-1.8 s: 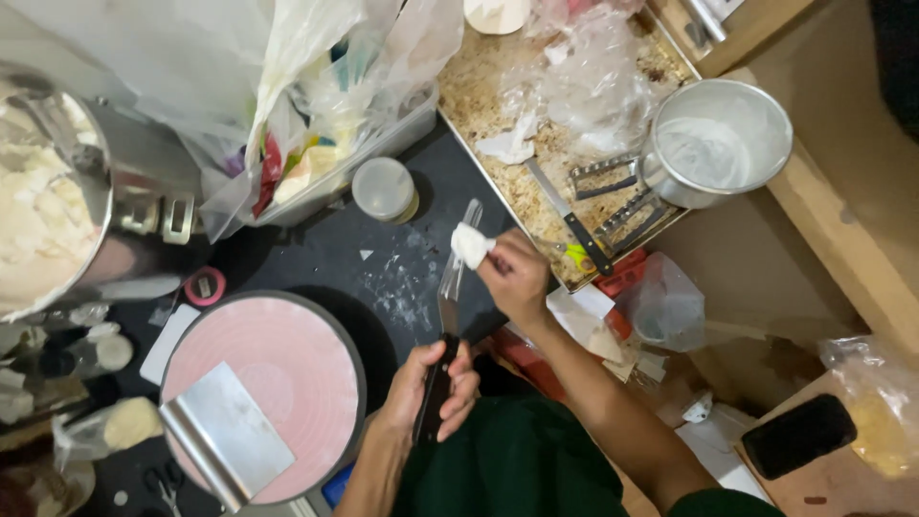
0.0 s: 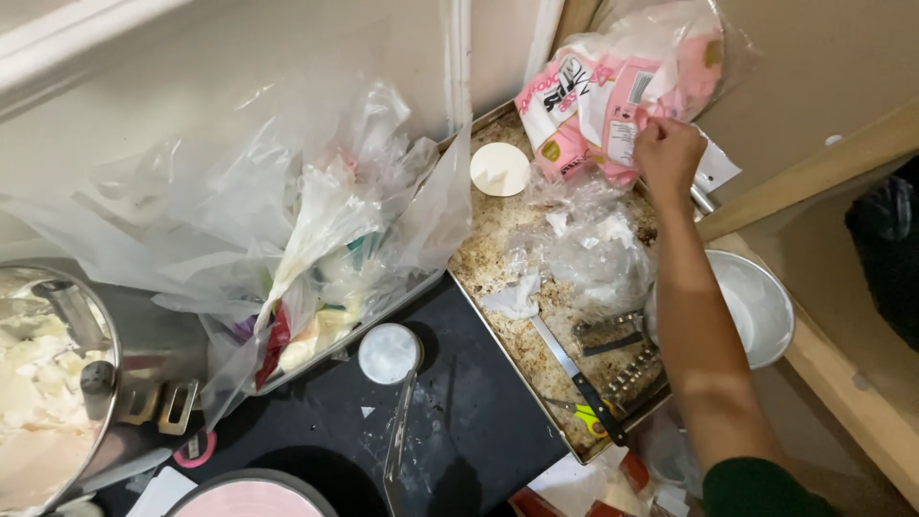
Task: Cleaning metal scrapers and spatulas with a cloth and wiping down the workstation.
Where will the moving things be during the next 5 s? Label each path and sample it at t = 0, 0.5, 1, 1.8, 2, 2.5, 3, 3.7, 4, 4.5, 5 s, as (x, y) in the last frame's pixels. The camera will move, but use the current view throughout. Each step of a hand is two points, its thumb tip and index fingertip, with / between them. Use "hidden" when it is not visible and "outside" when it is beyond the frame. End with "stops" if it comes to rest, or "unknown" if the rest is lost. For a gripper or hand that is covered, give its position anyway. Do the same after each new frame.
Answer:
offset spatula with black handle: hidden hidden (391, 451) (513, 442) (525, 448) (488, 490) outside (467, 454) (455, 481) outside outside
white tissue sheet: hidden hidden (707, 116) outside (448, 485) (474, 481) (312, 438) (431, 482) (419, 499) outside outside
pink plastic tissue pack: (610, 98) (606, 98) (603, 135) stops
right hand: (656, 119)/(652, 116) (656, 64)/(660, 60) (717, 182)/(705, 182) (563, 506)/(539, 490) (556, 505)/(550, 477) outside outside outside/(500, 513) outside outside outside

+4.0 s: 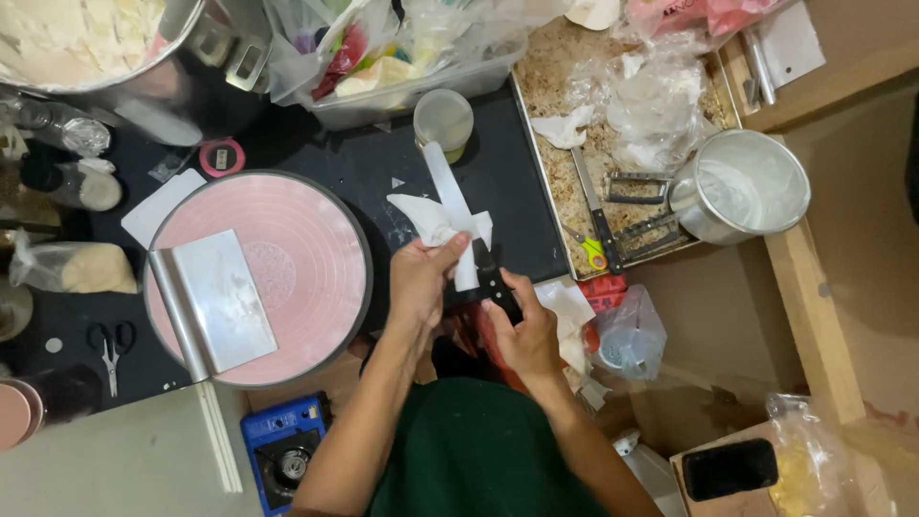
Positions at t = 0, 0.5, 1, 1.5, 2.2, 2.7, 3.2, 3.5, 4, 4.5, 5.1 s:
offset spatula with black handle: (471, 237) (456, 273) (279, 247) (289, 243) stops
white tissue sheet: (442, 230) (140, 156) (151, 271) (484, 262) (628, 375) (611, 322) (497, 170) (457, 174) (360, 163) (350, 196) (413, 191)
crumpled white tissue: (561, 128) (561, 128) (561, 128) (561, 128) (564, 115) (603, 132) (644, 150) stops
left hand: (462, 235)/(463, 233) (152, 155)/(167, 149) (216, 268)/(200, 251) (479, 275)/(475, 252) (565, 135)/(564, 126) (619, 151)/(628, 113) (430, 350)/(431, 338) (377, 394)/(374, 379) (303, 422)/(305, 406) (316, 489)/(320, 494) (329, 476)/(339, 467)
right hand: (488, 302)/(501, 273) (485, 320)/(491, 287) (338, 300)/(327, 264) (493, 281)/(484, 265) (626, 380)/(640, 365) (621, 331)/(627, 313) (506, 179)/(504, 162) (465, 172)/(460, 165) (373, 164)/(357, 150) (358, 209)/(342, 200) (414, 180)/(413, 173)

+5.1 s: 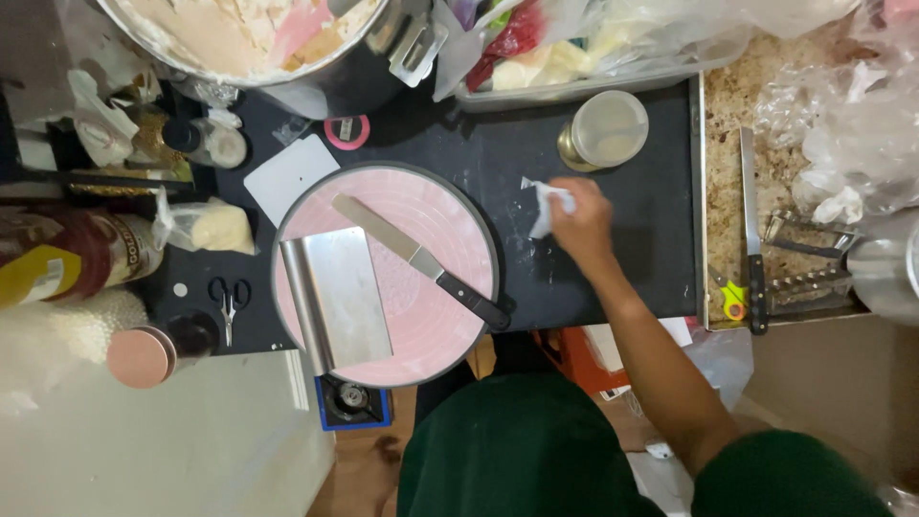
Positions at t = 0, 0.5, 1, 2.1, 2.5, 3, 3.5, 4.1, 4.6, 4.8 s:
offset spatula with black handle: (424, 261) (424, 261) (424, 261) (522, 226) (558, 213) (415, 250) stops
white tissue sheet: (549, 207) (639, 259) (635, 301) (584, 319) (562, 327) (518, 336) (644, 362) (697, 362) (677, 146) (643, 169)
small triangular plastic scrap: (526, 182) (526, 182) (526, 182) (526, 182) (526, 182) (546, 207) hidden hidden hidden hidden
left hand: (391, 444)/(399, 436) (549, 210)/(534, 182) (556, 208)/(534, 176) (447, 215)/(450, 210) (291, 311)/(290, 314) (554, 201)/(555, 200) (541, 208)/(535, 210) outside (495, 391)/(491, 378) (415, 425)/(412, 431)
right hand: (553, 195)/(553, 186) (661, 253)/(660, 242) (655, 296)/(655, 286) (481, 258)/(499, 235) (538, 285)/(556, 276) (505, 315)/(515, 300) (637, 328)/(647, 320) (723, 363)/(717, 337) (646, 168)/(643, 144) (623, 191)/(615, 171)

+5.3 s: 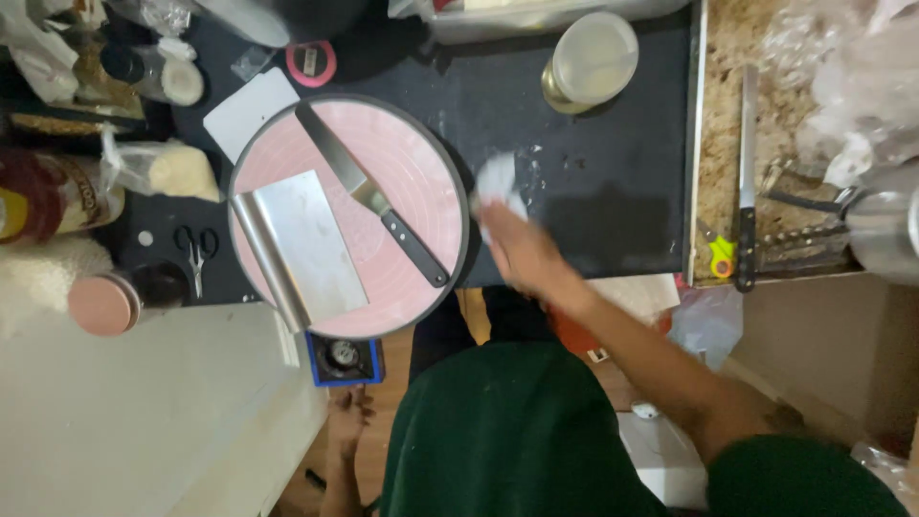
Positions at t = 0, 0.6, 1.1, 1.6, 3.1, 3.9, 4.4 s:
white tissue sheet: (498, 184) (518, 240) (536, 224) (504, 212) (573, 218) (549, 163) (588, 147)
left hand: (365, 380)/(368, 387) (356, 379)/(361, 377) (358, 371)/(363, 375) (366, 365)/(370, 363) (358, 350)/(363, 351) (370, 399)/(383, 397) (363, 379)/(368, 379)
right hand: (498, 242)/(485, 215) (492, 285)/(505, 232) (499, 260)/(526, 209) (475, 262)/(494, 211) (573, 239)/(562, 225) (549, 185)/(539, 171) (598, 166)/(587, 146)

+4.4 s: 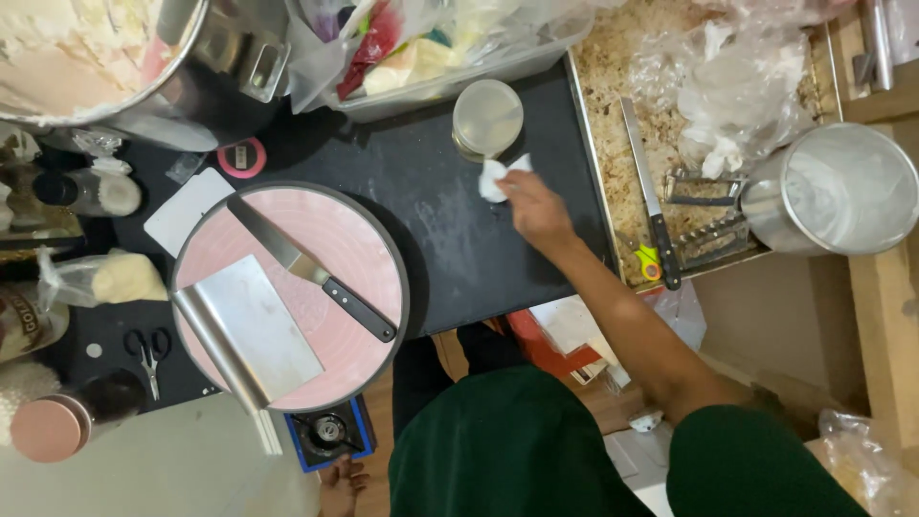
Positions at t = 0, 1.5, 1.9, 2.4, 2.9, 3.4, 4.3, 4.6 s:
white tissue sheet: (501, 177) (538, 187) (574, 226) (588, 232) (552, 230) (579, 246) (484, 202) (536, 182)
left hand: (348, 448)/(354, 446) (342, 433)/(348, 428) (343, 426)/(351, 426) (336, 435)/(343, 431) (352, 436)/(359, 430) (357, 431)/(362, 424) (350, 440)/(364, 435) (348, 428)/(364, 428)
right hand: (514, 191)/(499, 176) (555, 197)/(550, 181) (572, 239)/(567, 239) (580, 251)/(585, 231) (549, 250)/(552, 232) (569, 256)/(574, 247) (496, 214)/(480, 208) (537, 194)/(526, 186)

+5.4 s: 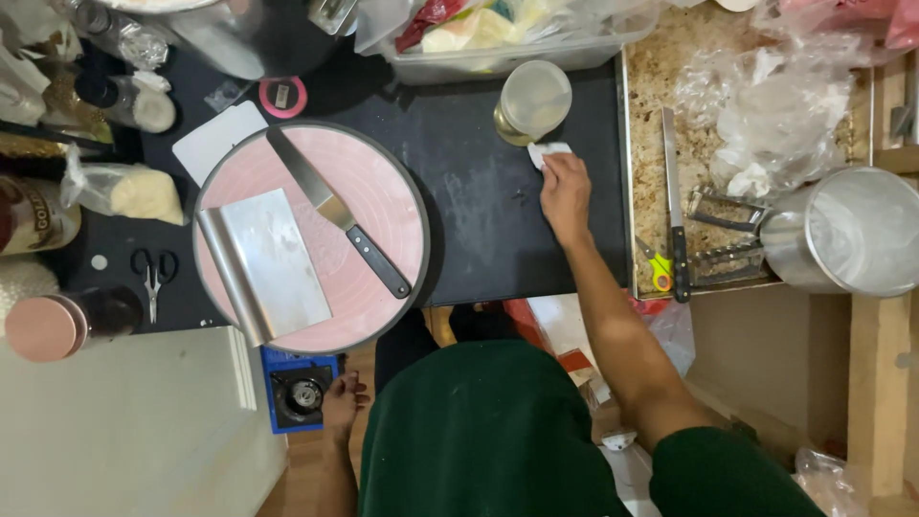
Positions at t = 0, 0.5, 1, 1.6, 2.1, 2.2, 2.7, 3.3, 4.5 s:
white tissue sheet: (549, 154) (560, 150) (562, 170) (530, 218) (522, 181) (517, 185) (518, 193) (502, 199) (529, 242)
left hand: (354, 369)/(359, 369) (353, 375)/(357, 376) (353, 370)/(359, 376) (355, 384)/(360, 383) (351, 382)/(356, 381) (350, 381)/(356, 379) (359, 373)/(363, 373) (369, 354)/(371, 352) (525, 259)/(521, 240)
right hand: (545, 166)/(541, 156) (560, 165)/(553, 156) (564, 181)/(560, 172) (535, 215)/(538, 212) (522, 194)/(519, 185) (524, 200)/(512, 185) (519, 210)/(508, 198) (508, 209)/(503, 201) (529, 250)/(526, 233)

